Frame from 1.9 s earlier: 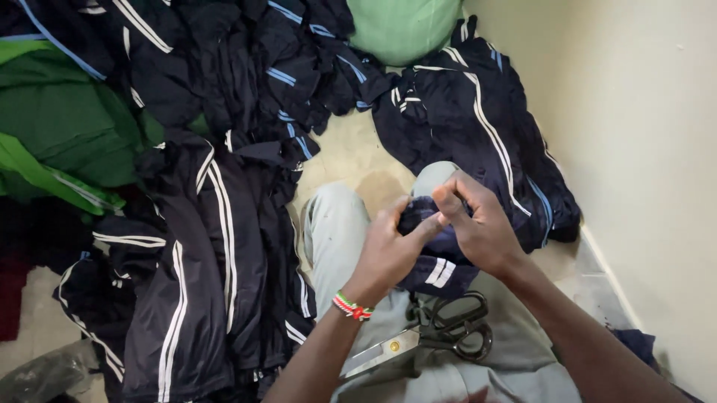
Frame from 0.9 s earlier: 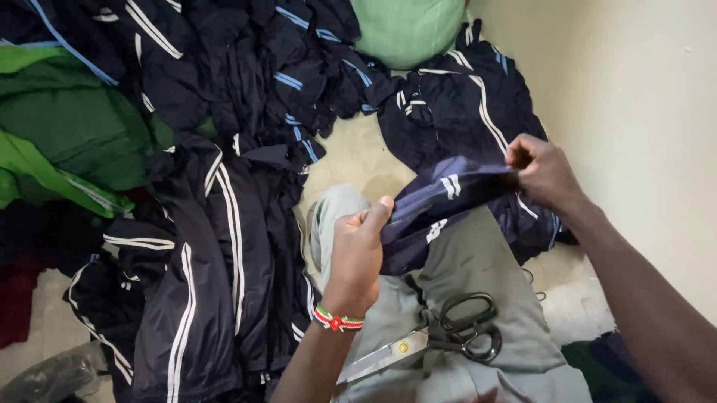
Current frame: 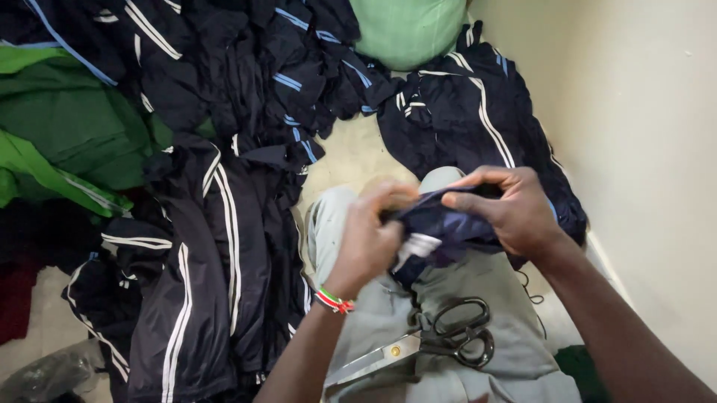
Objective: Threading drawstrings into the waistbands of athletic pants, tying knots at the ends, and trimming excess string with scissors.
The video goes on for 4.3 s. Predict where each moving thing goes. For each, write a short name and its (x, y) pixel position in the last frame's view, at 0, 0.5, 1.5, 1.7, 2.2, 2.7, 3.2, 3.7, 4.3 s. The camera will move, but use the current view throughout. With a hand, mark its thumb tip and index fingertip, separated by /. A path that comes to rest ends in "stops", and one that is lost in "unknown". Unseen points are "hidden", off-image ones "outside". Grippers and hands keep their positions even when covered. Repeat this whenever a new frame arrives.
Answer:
navy athletic pants with white stripes: (439, 233) (441, 245) (444, 237) (444, 223) (448, 208) (451, 236) (434, 231) (436, 232) (443, 253)
left hand: (387, 227)/(412, 196) (433, 211)/(431, 200) (437, 209)/(431, 223) (406, 208)/(413, 213) (372, 209)/(384, 246) (423, 205)/(421, 199) (398, 216)/(404, 199) (389, 229)/(406, 204) (440, 226)/(441, 223)
right hand: (443, 203)/(450, 191) (421, 214)/(421, 187) (479, 164)/(437, 198) (504, 183)/(498, 192) (536, 155)/(531, 141) (436, 196)/(454, 171) (462, 183)/(464, 177) (454, 192)/(458, 185) (439, 199)/(444, 212)

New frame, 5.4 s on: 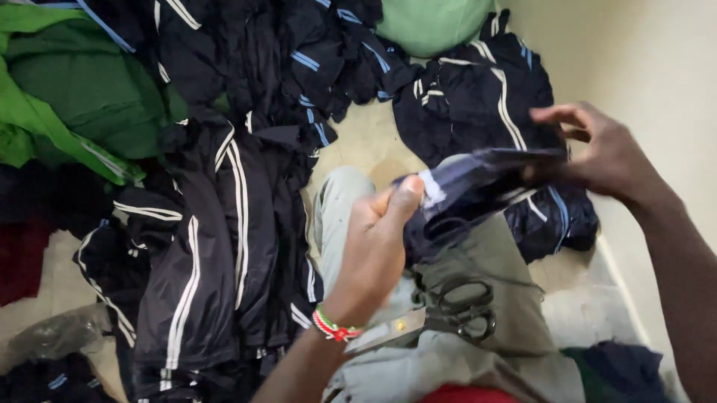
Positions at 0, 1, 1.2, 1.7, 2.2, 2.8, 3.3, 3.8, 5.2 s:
navy athletic pants with white stripes: (465, 199) (454, 222) (467, 234) (458, 215) (459, 239) (451, 218) (406, 226) (408, 193) (462, 204)
navy drawstring cord: hidden hidden hidden hidden hidden (472, 252) (499, 191) (468, 243) (391, 145)
left hand: (418, 189)/(430, 220) (419, 217)/(429, 199) (458, 206)/(454, 201) (442, 183)/(430, 161) (449, 174)/(474, 202) (453, 201)/(453, 200) (382, 198)/(386, 222) (423, 214)/(424, 206) (407, 184)/(410, 119)
right hand: (537, 185)/(543, 126) (475, 190)/(479, 191) (458, 198)/(460, 197) (470, 162)/(462, 181) (484, 166)/(459, 160) (529, 139)/(494, 164) (589, 134)/(582, 148) (546, 174)/(525, 182) (529, 190)/(531, 182)

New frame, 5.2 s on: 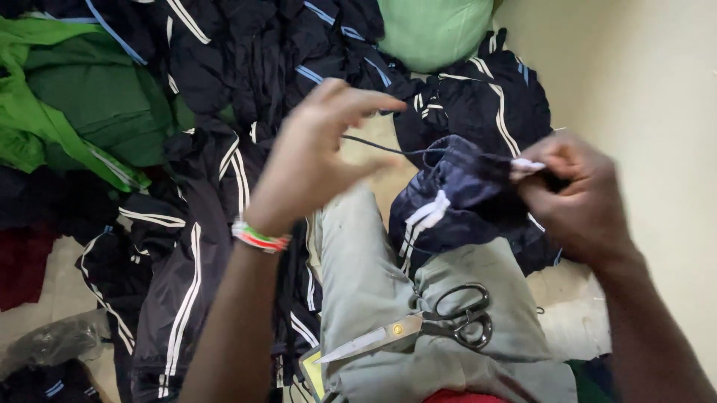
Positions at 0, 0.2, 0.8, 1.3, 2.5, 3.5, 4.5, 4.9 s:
navy athletic pants with white stripes: (454, 201) (432, 203) (395, 185) (442, 229) (423, 196) (423, 196) (424, 203) hidden
black-handled tailor scissors: (422, 324) (422, 324) (422, 324) (422, 324) (423, 300) (438, 286) (447, 310) (447, 310)
navy drawstring cord: (387, 148) (407, 176) (455, 243) hidden (349, 195) (356, 231) (612, 204) (618, 202)
thin white threading tool: hidden hidden hidden (563, 254) hidden hidden outside hidden
left hand: (399, 180)/(400, 118) (412, 165)/(396, 170) (323, 131)/(316, 141) (331, 165)/(316, 172) (333, 200)/(349, 216) (289, 208)/(300, 211) (407, 150)/(397, 142) unknown
right hand: (517, 186)/(518, 178) (459, 175)/(491, 184) (459, 191)/(463, 179) (545, 320)/(560, 293) (470, 337)/(431, 274) (467, 317)/(468, 277) (690, 175)/(694, 185) (697, 178)/(672, 186)

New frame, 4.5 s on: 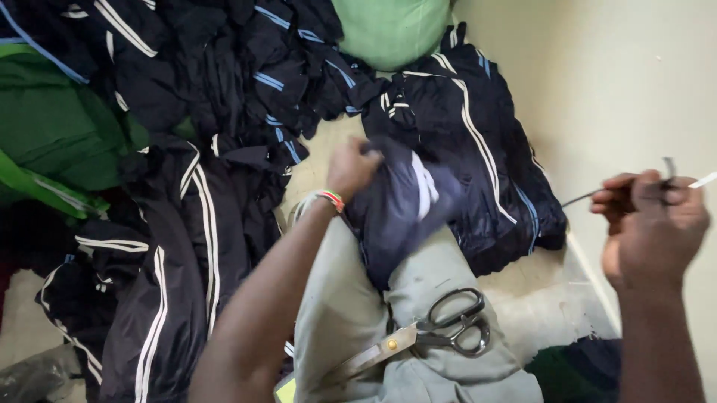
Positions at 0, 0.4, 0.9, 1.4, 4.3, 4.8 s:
navy drawstring cord: (583, 198) (589, 194) (674, 235) outside (608, 154) (560, 329)
right hand: (652, 170)/(657, 179) (661, 170)/(638, 179) unknown

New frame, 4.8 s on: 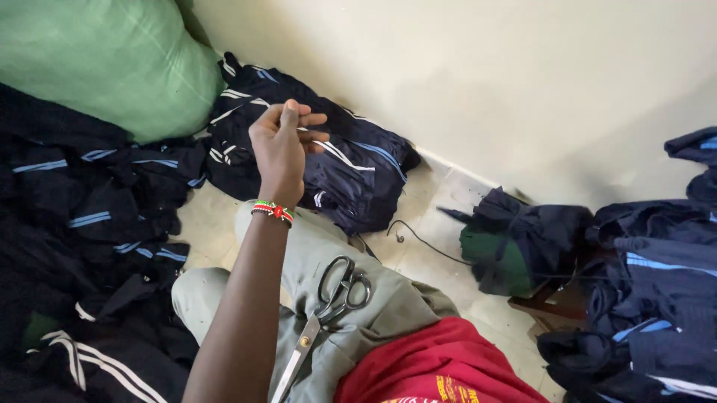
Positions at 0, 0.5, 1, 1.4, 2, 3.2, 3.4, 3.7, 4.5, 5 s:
navy drawstring cord: (426, 242) (512, 98) (368, 161) (376, 198) (320, 171) (281, 195) (273, 187) (282, 202) (284, 187) (290, 204)
thin white threading tool: hidden hidden (370, 147) (316, 158) (304, 214) (260, 205) (260, 205) (264, 198) (272, 197) (286, 208)
left hand: (288, 102)/(305, 112) (300, 119)/(314, 129) (380, 208)/(377, 198) (334, 219)/(335, 214) (293, 237)/(290, 236) (262, 199)/(260, 186) (259, 199)/(259, 189) (260, 198)/(260, 188) (278, 193)/(272, 186) (292, 204)/(288, 199)

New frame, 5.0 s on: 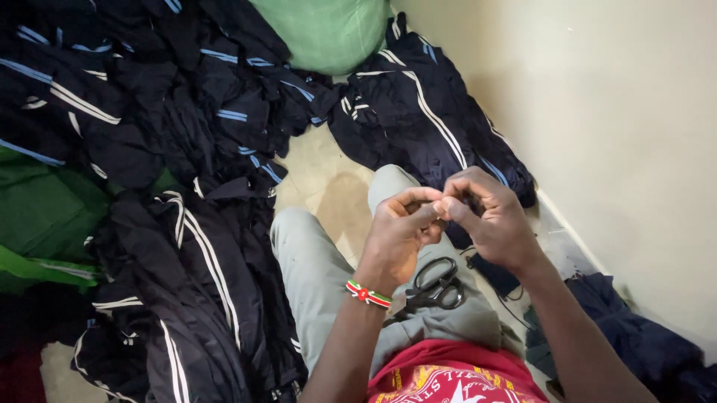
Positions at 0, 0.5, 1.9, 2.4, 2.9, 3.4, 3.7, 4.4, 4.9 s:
navy drawstring cord: (445, 204) (527, 155) hidden (535, 219) (291, 155) (466, 302) (462, 286) (438, 291) (446, 292)
thin white threading tool: (439, 205) (653, 117) hidden hidden hidden hidden hidden (327, 230) (334, 226)
navy athletic pants with white stripes: (409, 118) (409, 118) (313, 148) (288, 149) (311, 201) (333, 225) (332, 225) (325, 262) (331, 267)
left hand: (446, 204)/(440, 197) (438, 200)/(442, 198) (266, 156)/(288, 169) (242, 136)/(256, 132) (290, 195)/(282, 191) (276, 233)/(278, 201) (243, 248)/(241, 220) (302, 272)/(304, 216) (309, 283)/(319, 212)
right hand: (439, 203)/(443, 208) (608, 120)/(632, 106) (302, 194)/(317, 184) (547, 143)/(548, 142) (315, 162)/(328, 168) (339, 192)/(335, 177) (371, 136)/(403, 141) (358, 216)/(376, 234) (356, 214)/(389, 229)

